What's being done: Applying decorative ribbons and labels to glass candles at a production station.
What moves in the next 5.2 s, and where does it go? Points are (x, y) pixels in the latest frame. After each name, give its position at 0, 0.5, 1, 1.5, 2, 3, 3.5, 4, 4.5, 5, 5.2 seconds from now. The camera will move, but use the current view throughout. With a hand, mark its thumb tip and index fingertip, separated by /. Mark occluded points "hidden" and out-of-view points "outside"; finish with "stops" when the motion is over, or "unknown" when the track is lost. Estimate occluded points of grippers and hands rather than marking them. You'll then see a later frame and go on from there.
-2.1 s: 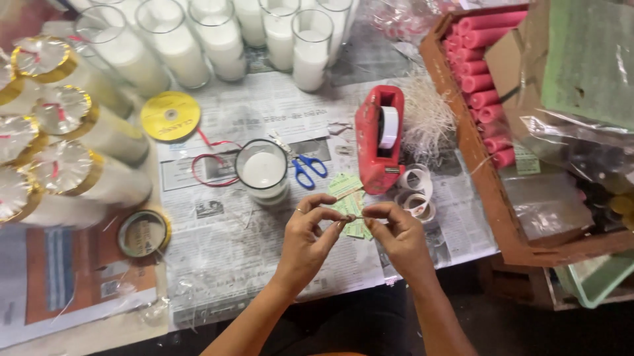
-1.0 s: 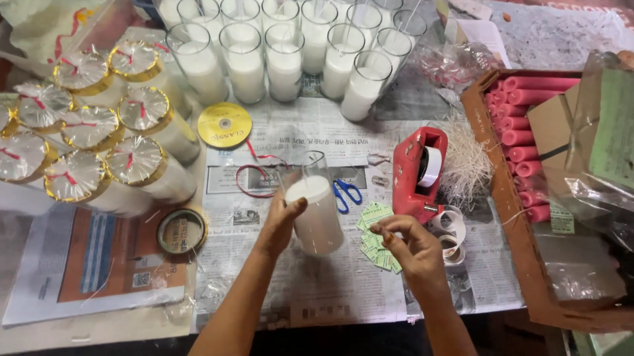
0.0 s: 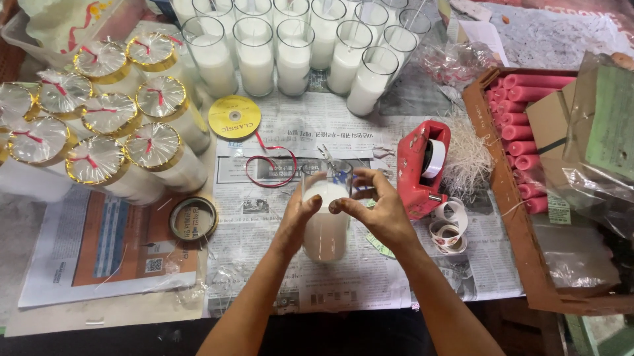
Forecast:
white candle in clear glass: (326, 213) (322, 177) (317, 180) (317, 180) (317, 180) (317, 180) (315, 180) (326, 192) stops
small round brown sticker: (335, 207) hidden hidden hidden hidden hidden hidden (315, 175) (337, 182) (336, 181) (330, 178)
green printed paper label: hidden hidden hidden (382, 218) (387, 221) (362, 222) (373, 228) (342, 219) (336, 217) stops
left hand: (321, 199)/(325, 174) (316, 197)/(308, 153) (353, 228)/(355, 221) (361, 232)/(363, 224) (362, 232)/(362, 226) (352, 223)/(351, 221) (312, 213)/(295, 168) (324, 200)/(326, 181) (341, 219)/(319, 185) (340, 222)/(330, 191) (337, 219)/(325, 193)
right hand: (338, 201)/(356, 171) (312, 201)/(339, 159) (368, 220)/(379, 204) (381, 217)/(383, 216) (389, 223)/(388, 220) (366, 236)/(378, 220) (386, 234)/(388, 229) (358, 220)/(361, 219) (351, 214)/(354, 213) (350, 217)/(353, 216) (358, 213)/(360, 208)

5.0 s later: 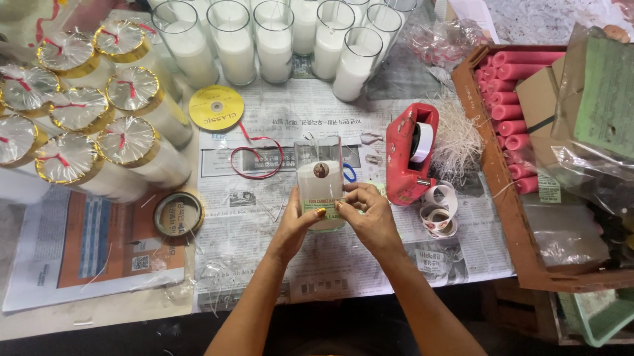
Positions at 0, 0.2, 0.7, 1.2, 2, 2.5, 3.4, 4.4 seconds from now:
white candle in clear glass: (320, 185) (317, 184) (304, 178) (306, 178) (305, 182) (303, 183) (303, 181) (309, 189)
small round brown sticker: (321, 170) (315, 167) (302, 162) (302, 161) (304, 164) (306, 166) (291, 163) (289, 188)
green printed paper label: (321, 211) (321, 209) (311, 203) (310, 203) (311, 204) (311, 205) (318, 203) (333, 199)
left hand: (326, 211)/(316, 181) (323, 208)/(312, 183) (311, 204)/(300, 178) (310, 201)/(301, 179) (314, 206)/(300, 184) (317, 208)/(298, 182) (293, 205)/(296, 177) (337, 217)/(314, 179)
right hand: (337, 206)/(340, 205) (345, 201)/(347, 196) (428, 178)/(427, 175) (421, 200)/(420, 200) (369, 206)/(366, 212) (325, 200)/(342, 203) (431, 182)/(430, 179) (402, 204)/(401, 206)

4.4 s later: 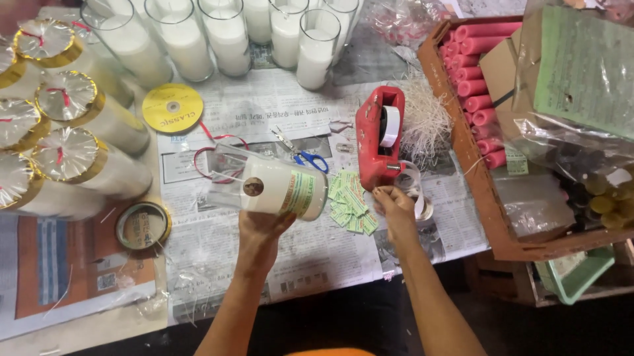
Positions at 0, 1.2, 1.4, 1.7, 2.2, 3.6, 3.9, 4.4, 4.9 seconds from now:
white candle in clear glass: (272, 187) (251, 190) (256, 191) (267, 173) stops
small round brown sticker: (253, 187) (244, 195) (238, 190) hidden hidden hidden hidden hidden hidden
green printed paper label: (300, 194) (287, 187) (283, 194) hidden hidden hidden hidden hidden hidden
roll of gold tape: (144, 225) (144, 225) (144, 225) (144, 225) (139, 224) (263, 257) (266, 256) (271, 237) (264, 234)
left hand: (305, 212)/(278, 175) (274, 204)/(239, 172) (260, 207)/(246, 185) (281, 199)/(258, 152) (165, 229)/(160, 222) (240, 264)/(256, 252) (249, 262)/(264, 249) (269, 255)/(271, 239) (277, 250)/(275, 241)
right hand: (376, 189)/(375, 192) (285, 209)/(307, 214) (275, 217)/(294, 221) (295, 237)/(302, 237) (292, 246)/(295, 244) (282, 251)/(271, 250) (287, 248)/(278, 250) (301, 209)/(294, 210) (291, 227)/(288, 224)

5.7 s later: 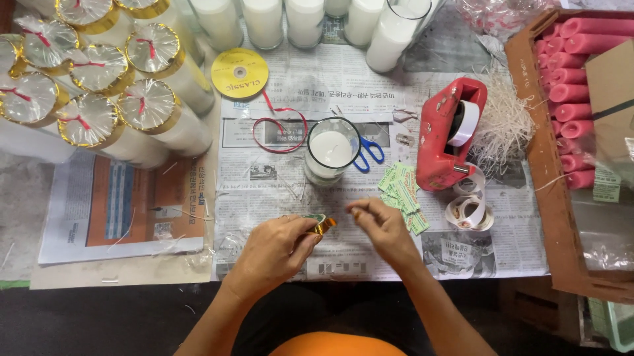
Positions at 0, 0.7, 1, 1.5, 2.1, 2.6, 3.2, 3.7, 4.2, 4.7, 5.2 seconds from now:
roll of gold tape: (309, 227) (314, 229) (301, 216) (238, 157) (240, 154) (242, 149) (245, 142) (246, 150) (242, 146) (256, 111) (285, 115)
left hand: (318, 237)/(317, 230) (331, 244)/(326, 237) (320, 238)/(326, 227) (268, 179)/(256, 177) (269, 176)/(257, 174) (270, 171)/(259, 168) (270, 174)/(259, 169) (270, 180)/(261, 175) (269, 173)/(259, 169) (284, 139)/(273, 134) (307, 147)/(297, 140)
right hand: (356, 214)/(344, 209) (341, 226)/(342, 226) (357, 191)/(357, 189) (376, 171)/(380, 170) (375, 170)/(379, 167) (376, 163)/(380, 160) (365, 142)/(368, 138) (368, 158)/(363, 138) (329, 183)/(360, 119) (315, 181)/(348, 126) (335, 187)/(339, 124)

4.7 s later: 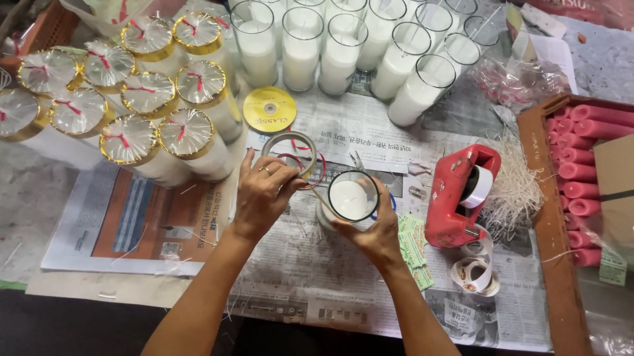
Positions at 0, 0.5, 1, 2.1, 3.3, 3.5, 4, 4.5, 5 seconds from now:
white candle in clear glass: (348, 201) (351, 207) (352, 207) (352, 215) (359, 214) (357, 213) (353, 218) (354, 211) (360, 212)
roll of gold tape: (289, 156) (315, 164) (303, 184) (313, 159) (304, 220) (302, 215) (307, 161) (315, 174) (307, 211)
left hand: (307, 182)/(298, 176) (328, 193)/(320, 185) (329, 209)/(317, 205) (325, 187)/(314, 181) (338, 234)/(324, 245) (338, 236)/(321, 239) (319, 191)/(308, 186) (333, 203)/(322, 197) (341, 231)/(326, 236)
right hand: (331, 226)/(370, 177) (350, 235)/(361, 175) (336, 243)/(379, 191) (335, 240)/(361, 190) (335, 248)/(383, 192) (338, 233)/(378, 197) (333, 242)/(363, 191) (362, 243)/(368, 177) (345, 244)/(371, 183)

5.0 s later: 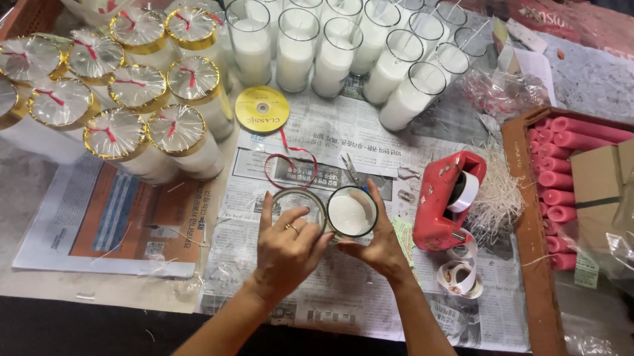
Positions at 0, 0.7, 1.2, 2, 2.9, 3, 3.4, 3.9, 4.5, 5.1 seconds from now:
white candle in clear glass: (351, 214) (344, 219) (339, 218) (346, 210) (341, 215) (340, 216) (336, 220) (341, 223) (342, 207) (335, 209)
roll of gold tape: (298, 212) (278, 155) (308, 161) (295, 204) (273, 152) (288, 145) (313, 161) (319, 176) (289, 203) (260, 153)
left hand: (332, 232)/(317, 237) (288, 186)/(278, 182) (318, 187)/(309, 179) (327, 227)/(312, 230) (283, 181)/(272, 177) (294, 172)/(284, 170) (315, 184)/(310, 177) (318, 204)/(316, 190) (320, 220)/(309, 218) (268, 185)/(258, 180)
right hand: (335, 246)/(362, 185) (318, 239)/(360, 198) (336, 248)/(346, 189) (335, 244)/(358, 172) (322, 240)/(360, 194) (326, 243)/(359, 194) (334, 249)/(342, 191) (340, 262)/(380, 209) (326, 242)/(368, 174) (313, 233)/(355, 186)

